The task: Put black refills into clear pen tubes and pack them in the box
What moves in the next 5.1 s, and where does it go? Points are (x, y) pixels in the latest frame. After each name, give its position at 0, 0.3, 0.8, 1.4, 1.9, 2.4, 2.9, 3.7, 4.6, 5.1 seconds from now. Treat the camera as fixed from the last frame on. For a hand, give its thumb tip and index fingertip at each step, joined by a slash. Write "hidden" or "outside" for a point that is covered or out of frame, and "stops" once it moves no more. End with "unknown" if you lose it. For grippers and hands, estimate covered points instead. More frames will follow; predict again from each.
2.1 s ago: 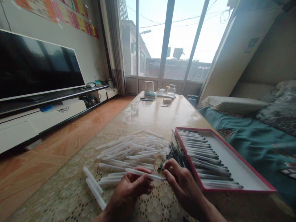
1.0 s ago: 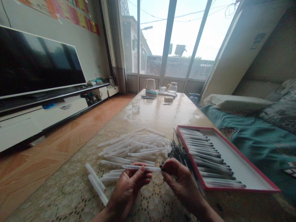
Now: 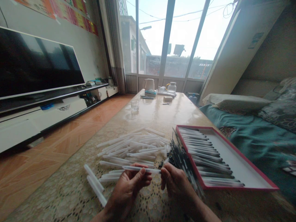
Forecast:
clear pen tube: (142, 170) (142, 169) (142, 169) (142, 169) (143, 170) (143, 170) (146, 174) (180, 152) (160, 171) (159, 173)
left hand: (146, 170)/(147, 169) (147, 169)/(147, 168) (147, 169)/(147, 168) (148, 170)/(148, 168) (148, 170)/(149, 169) (147, 171)/(148, 170) (155, 177)/(153, 174) (163, 153)/(167, 156) (142, 165)/(140, 165) (147, 167)/(144, 169)
right hand: (162, 169)/(163, 182) (161, 170)/(162, 179) (163, 169)/(163, 181) (161, 170)/(162, 179) (162, 169)/(166, 184) (161, 170)/(165, 182) (158, 180)/(157, 179) (181, 154)/(178, 153) (166, 175)/(162, 176) (164, 176)/(163, 179)

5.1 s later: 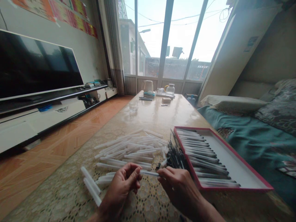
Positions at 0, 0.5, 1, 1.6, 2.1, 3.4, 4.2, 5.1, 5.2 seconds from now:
clear pen tube: (156, 175) (158, 176) (161, 182) (206, 157) hidden hidden hidden hidden hidden
clear pen tube: hidden hidden hidden hidden hidden (151, 150) (143, 168) (135, 169) (134, 167)
left hand: (144, 169)/(141, 171) (145, 174)/(145, 176) (149, 182)/(149, 182) (148, 171)/(147, 168) (148, 172)/(148, 171) (140, 166)/(139, 166) (148, 172)/(150, 165) (139, 168)/(140, 167) (137, 168)/(137, 167)
right hand: (161, 178)/(160, 181) (160, 180)/(162, 184) (162, 184)/(167, 193) (211, 156)/(209, 158) (216, 168)/(213, 172) (167, 156)/(162, 152) (160, 167)/(157, 170) (178, 158)/(179, 160) (178, 157)/(178, 162)

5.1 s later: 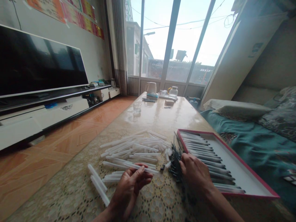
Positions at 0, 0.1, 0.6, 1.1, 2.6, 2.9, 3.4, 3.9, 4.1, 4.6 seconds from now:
black pen refill: hidden (180, 158) (166, 171) (165, 172) hidden hidden hidden hidden hidden hidden
left hand: (145, 168)/(145, 167) (143, 168)/(142, 167) (136, 164)/(135, 163) (141, 166)/(140, 165) (146, 169)/(146, 169) (147, 168)/(147, 168) (148, 170)/(149, 169) stops
right hand: (182, 160)/(183, 163) (182, 159)/(183, 164) (170, 174)/(168, 177) (168, 175)/(167, 178) (163, 175)/(163, 174) (164, 175)/(163, 175) (164, 170)/(164, 182) (165, 170)/(165, 183) (163, 172)/(163, 180) (165, 171)/(165, 184)

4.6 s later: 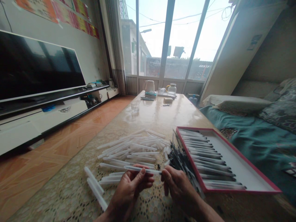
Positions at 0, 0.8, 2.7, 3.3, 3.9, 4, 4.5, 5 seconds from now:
clear pen tube: (143, 170) (143, 169) (176, 156) (176, 155) (164, 171) (165, 172) (165, 172) (163, 175)
right hand: (163, 171)/(164, 184) (160, 172)/(161, 179) (177, 159)/(174, 160) (178, 159)/(174, 159) (175, 178)/(170, 177) (175, 179)/(170, 178) (171, 179)/(167, 177) (166, 178)/(167, 182)

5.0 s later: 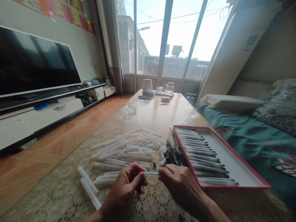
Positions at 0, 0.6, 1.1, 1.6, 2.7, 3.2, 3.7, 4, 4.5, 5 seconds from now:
clear pen tube: (158, 174) (163, 178) (210, 164) hidden hidden hidden hidden hidden hidden hidden
clear pen tube: hidden hidden hidden hidden (144, 167) (138, 169) (134, 166) (132, 165) (132, 164) (135, 166)
black pen refill: hidden hidden hidden hidden hidden hidden (173, 159) (164, 169) (162, 171) (158, 170)
left hand: (147, 172)/(145, 175) (150, 179)/(149, 173) (143, 168)/(143, 165) (143, 169)/(142, 170) (149, 174)/(150, 168) (142, 168)/(145, 166) (136, 166)/(138, 166) (132, 165)/(132, 166) (133, 164)/(133, 165) (138, 167)/(138, 165)
right hand: (161, 177)/(163, 180) (167, 179)/(167, 184) (212, 162)/(210, 164) (210, 169)/(209, 169) (164, 165)/(163, 166) (175, 164)/(176, 167) (173, 164)/(174, 168) (169, 173)/(172, 177) (168, 174)/(172, 179) (163, 172)/(165, 175)

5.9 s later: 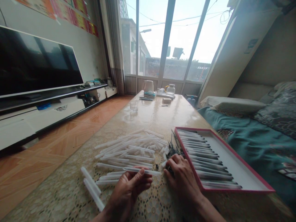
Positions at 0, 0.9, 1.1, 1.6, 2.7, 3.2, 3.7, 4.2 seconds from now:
right hand: (168, 169)/(167, 170) (160, 173)/(162, 173) (160, 174)/(162, 173) (160, 173)/(162, 174) (161, 171)/(163, 184) (161, 170)/(163, 183) (160, 172)/(161, 178) (161, 172)/(163, 182)

